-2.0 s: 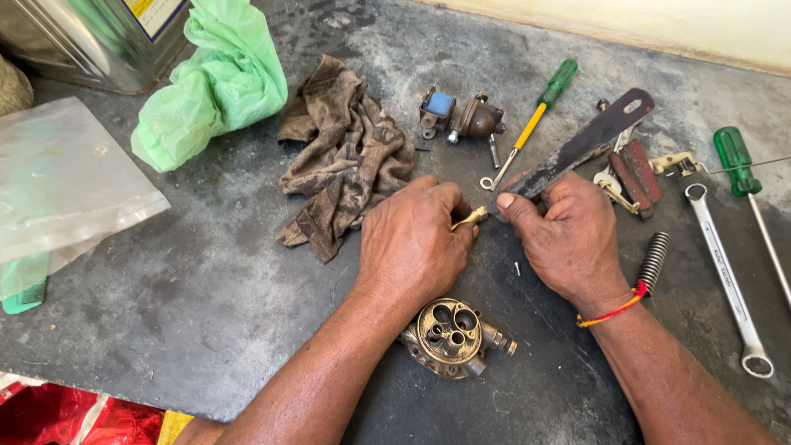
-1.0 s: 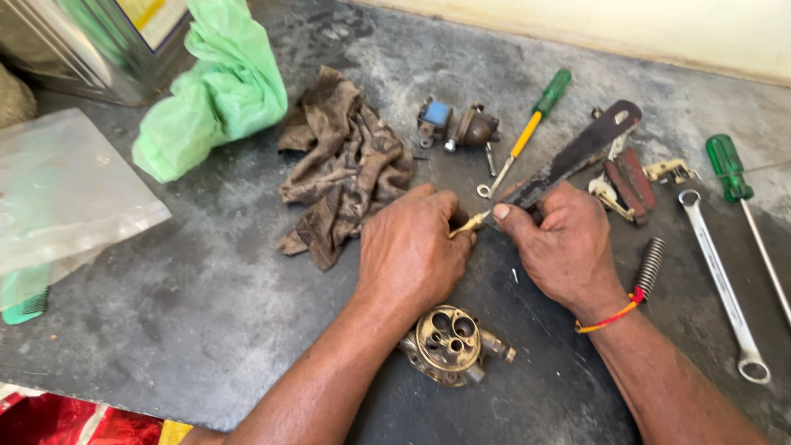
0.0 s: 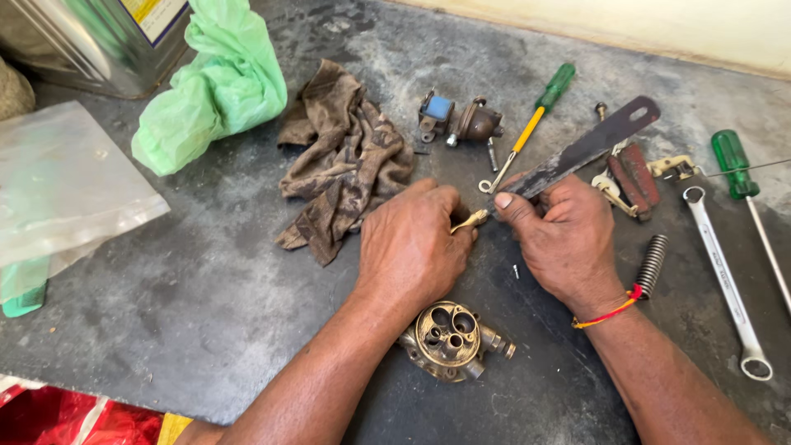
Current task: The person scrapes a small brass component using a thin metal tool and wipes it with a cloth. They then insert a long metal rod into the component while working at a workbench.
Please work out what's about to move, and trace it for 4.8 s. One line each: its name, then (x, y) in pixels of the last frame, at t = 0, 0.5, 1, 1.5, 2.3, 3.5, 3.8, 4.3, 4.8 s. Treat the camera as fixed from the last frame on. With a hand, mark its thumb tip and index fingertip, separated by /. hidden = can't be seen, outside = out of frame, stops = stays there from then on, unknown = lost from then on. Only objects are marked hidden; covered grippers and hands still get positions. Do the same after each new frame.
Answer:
metal rod with brass tip: (477, 218) (473, 217) (476, 219) (471, 218) (477, 216) (485, 203) (486, 209) (474, 212) (475, 213)
left hand: (470, 234)/(455, 220) (471, 231)/(452, 221) (471, 233)/(454, 221) (466, 229)/(451, 221) (471, 229)/(452, 219) (483, 210)/(469, 207) (480, 214)/(474, 205) (463, 226)/(458, 210) (466, 220)/(459, 213)

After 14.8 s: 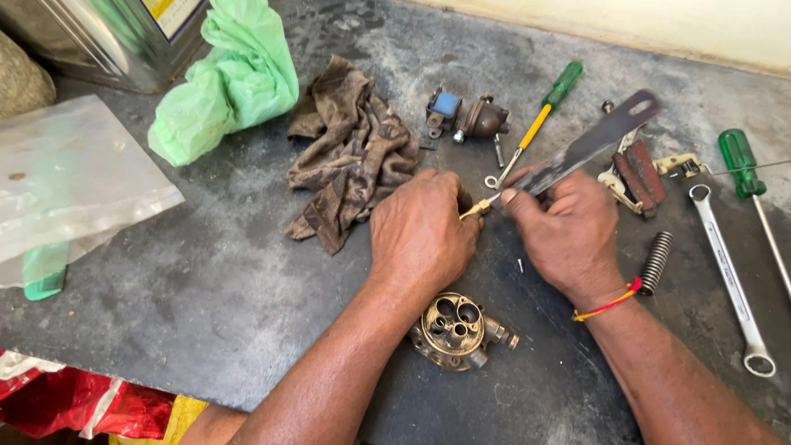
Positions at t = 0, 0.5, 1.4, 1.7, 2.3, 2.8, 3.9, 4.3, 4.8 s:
dark hacksaw blade: (578, 148) (573, 149) (568, 152) (564, 154) (589, 149) (565, 158) (577, 159) (578, 158) (564, 162)

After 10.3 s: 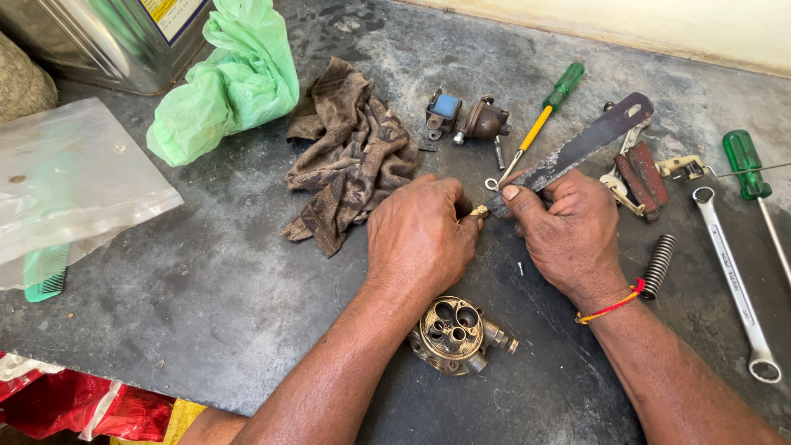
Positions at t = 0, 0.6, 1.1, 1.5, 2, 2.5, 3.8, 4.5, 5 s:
dark hacksaw blade: (572, 152) (572, 153) (557, 146) (559, 142) (602, 168) (565, 211) (583, 254) (576, 263) (589, 254)
metal rod with brass tip: (480, 211) (480, 212) (479, 213) (481, 212) (508, 192) (519, 184) (514, 168) stops
right hand: (506, 190)/(505, 189) (508, 190)/(506, 191) (496, 189)/(505, 190) (502, 189)/(510, 190) (525, 178)/(519, 162) (550, 189)/(540, 142) (500, 236)/(502, 205) (507, 236)/(500, 209) (514, 227)/(509, 202)

